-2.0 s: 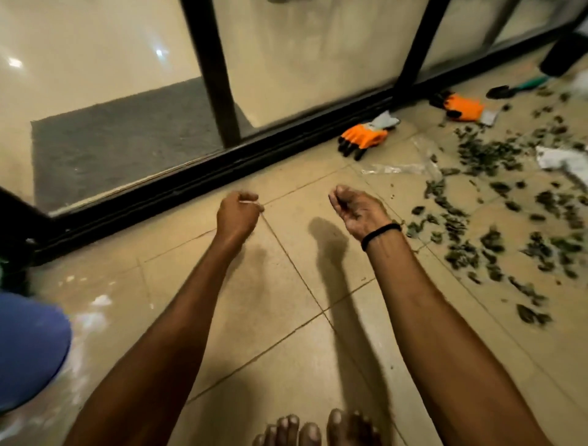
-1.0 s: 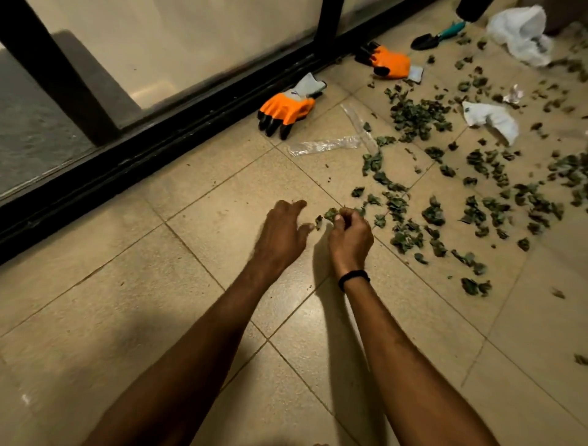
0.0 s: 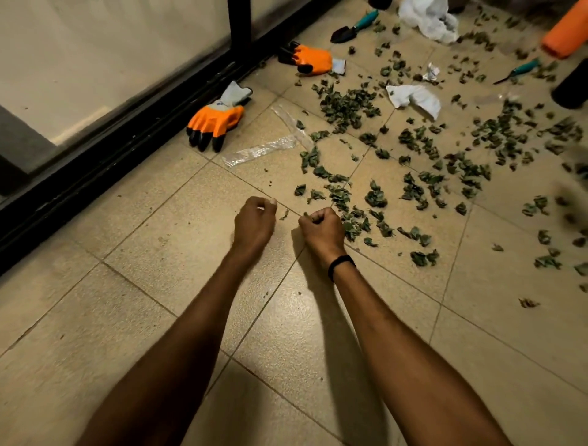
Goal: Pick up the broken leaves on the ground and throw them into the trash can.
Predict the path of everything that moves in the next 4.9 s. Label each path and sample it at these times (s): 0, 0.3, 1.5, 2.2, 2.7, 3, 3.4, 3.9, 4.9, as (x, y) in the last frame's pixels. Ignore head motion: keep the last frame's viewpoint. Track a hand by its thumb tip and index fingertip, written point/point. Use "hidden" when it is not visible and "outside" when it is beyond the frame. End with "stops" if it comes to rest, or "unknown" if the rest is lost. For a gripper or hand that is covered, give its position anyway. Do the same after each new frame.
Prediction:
bunch of broken green leaves: (317, 219) (322, 220) (341, 206) (357, 219) (440, 252) (453, 269) (470, 275) (545, 306) (498, 250)
bunch of broken green leaves: (300, 190) (300, 190) (288, 201) (310, 201) (332, 222) (354, 225) (382, 228) (426, 241) (390, 236)
left hand: (272, 199)/(271, 207) (288, 217)/(286, 214) (295, 197)/(292, 207) (312, 197)/(310, 202) (330, 213)/(338, 224) (352, 226)/(358, 223) (399, 226)/(388, 227) (451, 244)/(432, 237) (402, 226)/(404, 236)
right hand: (304, 219)/(310, 220) (327, 209)/(318, 205) (345, 194)/(342, 194) (360, 216)/(355, 213) (425, 233)/(421, 233) (437, 253)/(441, 262) (431, 256)/(426, 262) (509, 285)/(486, 288) (464, 243)/(464, 236)

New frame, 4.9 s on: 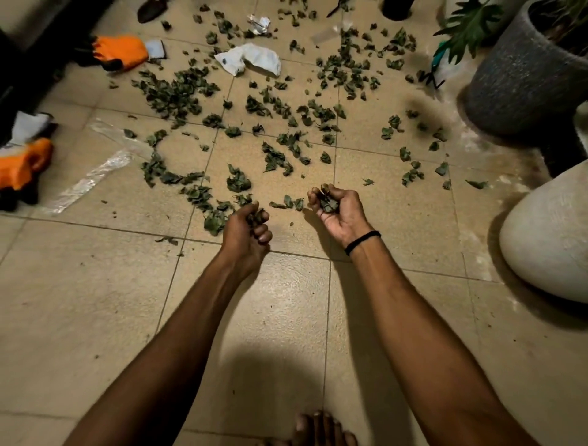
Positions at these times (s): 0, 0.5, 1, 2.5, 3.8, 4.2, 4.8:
bunch of broken green leaves: (327, 201) (293, 203) (303, 205) (234, 202) hidden hidden hidden
bunch of broken green leaves: (254, 219) (212, 218) (246, 209) (178, 223) hidden hidden hidden
left hand: (259, 205)/(262, 216) (195, 204)/(216, 220) (266, 209)/(251, 203) (172, 219)/(165, 228) unknown
right hand: (327, 195)/(323, 189) (275, 198)/(285, 203) (293, 192)/(294, 194) (220, 200)/(221, 196) unknown

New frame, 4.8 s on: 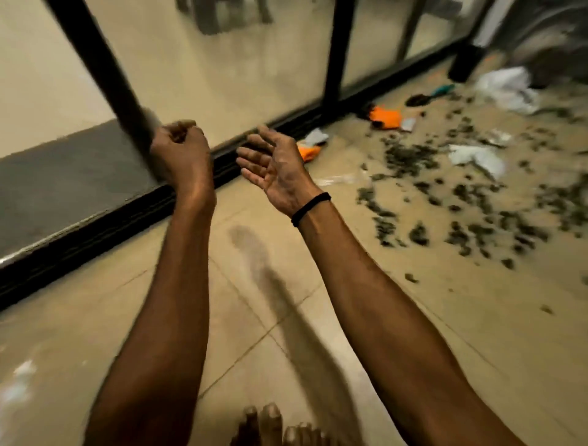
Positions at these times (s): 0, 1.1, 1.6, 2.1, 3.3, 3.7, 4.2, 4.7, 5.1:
handful of dried green leaf pieces: hidden (395, 265) (389, 262) (415, 249) (355, 255) (408, 244) (413, 248) (422, 235) (415, 244)
handful of dried green leaf pieces: hidden hidden (350, 242) (348, 233) (296, 231) (341, 227) (378, 230) (380, 221) (391, 219)
left hand: (194, 130)/(198, 123) (359, 262)/(359, 248) (349, 234)/(353, 242) (342, 233)/(347, 231) (298, 213)/(301, 226) (348, 220)/(350, 228) (405, 237)/(381, 220) (384, 225)/(381, 232) (389, 233)/(387, 223)
right hand: (260, 128)/(247, 142) (405, 274)/(400, 270) (389, 263)/(384, 263) (419, 247)/(414, 244) (351, 261)/(345, 260) (404, 244)/(403, 241) (416, 247)/(408, 245) (416, 229)/(428, 236) (422, 239)/(420, 238)

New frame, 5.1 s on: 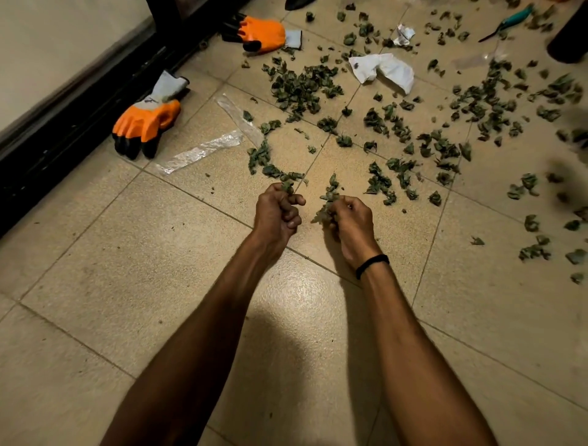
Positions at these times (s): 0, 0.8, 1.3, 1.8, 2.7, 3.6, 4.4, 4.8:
handful of dried green leaf pieces: (327, 210) (366, 223) (365, 227) (364, 213) (400, 221) (398, 262) (390, 251) (385, 245)
handful of dried green leaf pieces: (288, 191) (321, 193) (314, 207) (293, 200) (331, 194) (338, 221) (322, 229) (290, 213)
left hand: (289, 212)/(285, 196) (351, 193)/(336, 176) (315, 177)/(319, 192) (300, 191)/(303, 204) (340, 189)/(340, 187) (338, 202)/(346, 221) (319, 205)/(326, 220) (285, 197)/(292, 204)
right hand: (333, 203)/(331, 201) (367, 212)/(366, 214) (372, 226)/(364, 218) (349, 201)/(367, 204) (406, 202)/(402, 206) (383, 252)/(383, 254) (385, 250)/(381, 248) (382, 247)/(376, 236)

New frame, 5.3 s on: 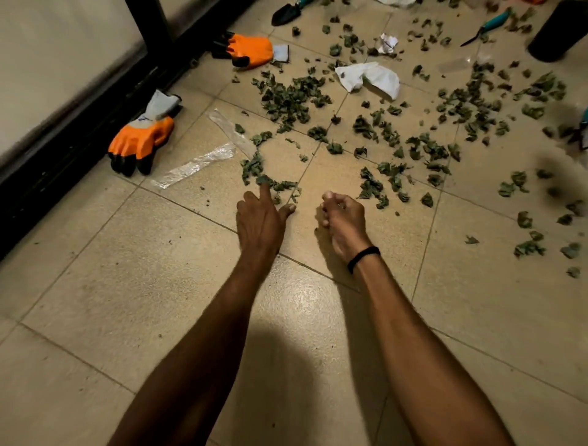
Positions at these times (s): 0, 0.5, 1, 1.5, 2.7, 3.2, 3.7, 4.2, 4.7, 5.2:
handful of dried green leaf pieces: (334, 208) (290, 184) (324, 203) (313, 204) (345, 208) (268, 212) outside hidden hidden hidden
handful of dried green leaf pieces: (263, 206) (234, 192) (251, 177) (226, 199) (225, 200) (176, 219) outside hidden hidden hidden
left hand: (290, 203)/(265, 189) (236, 185)/(236, 192) (269, 174)/(260, 176) (217, 189)/(231, 186) (230, 176)/(230, 188) (173, 197)/(177, 208) unknown
right hand: (327, 193)/(325, 199) (282, 184)/(290, 182) (321, 192)/(315, 191) (308, 190)/(305, 188) (344, 194)/(341, 193) (261, 192)/(258, 194) outside unknown

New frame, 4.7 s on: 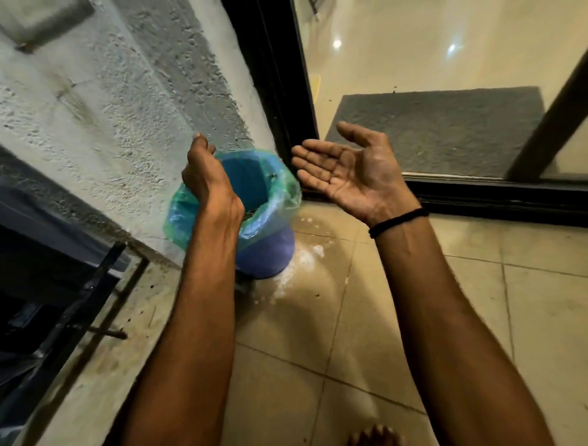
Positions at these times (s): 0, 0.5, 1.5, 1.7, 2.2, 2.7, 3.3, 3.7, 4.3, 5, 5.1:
left hand: (204, 139)/(221, 146) (464, 136)/(475, 152) outside outside outside outside outside outside outside outside outside
right hand: (338, 129)/(303, 147) outside/(581, 191) outside outside outside outside outside outside outside outside outside

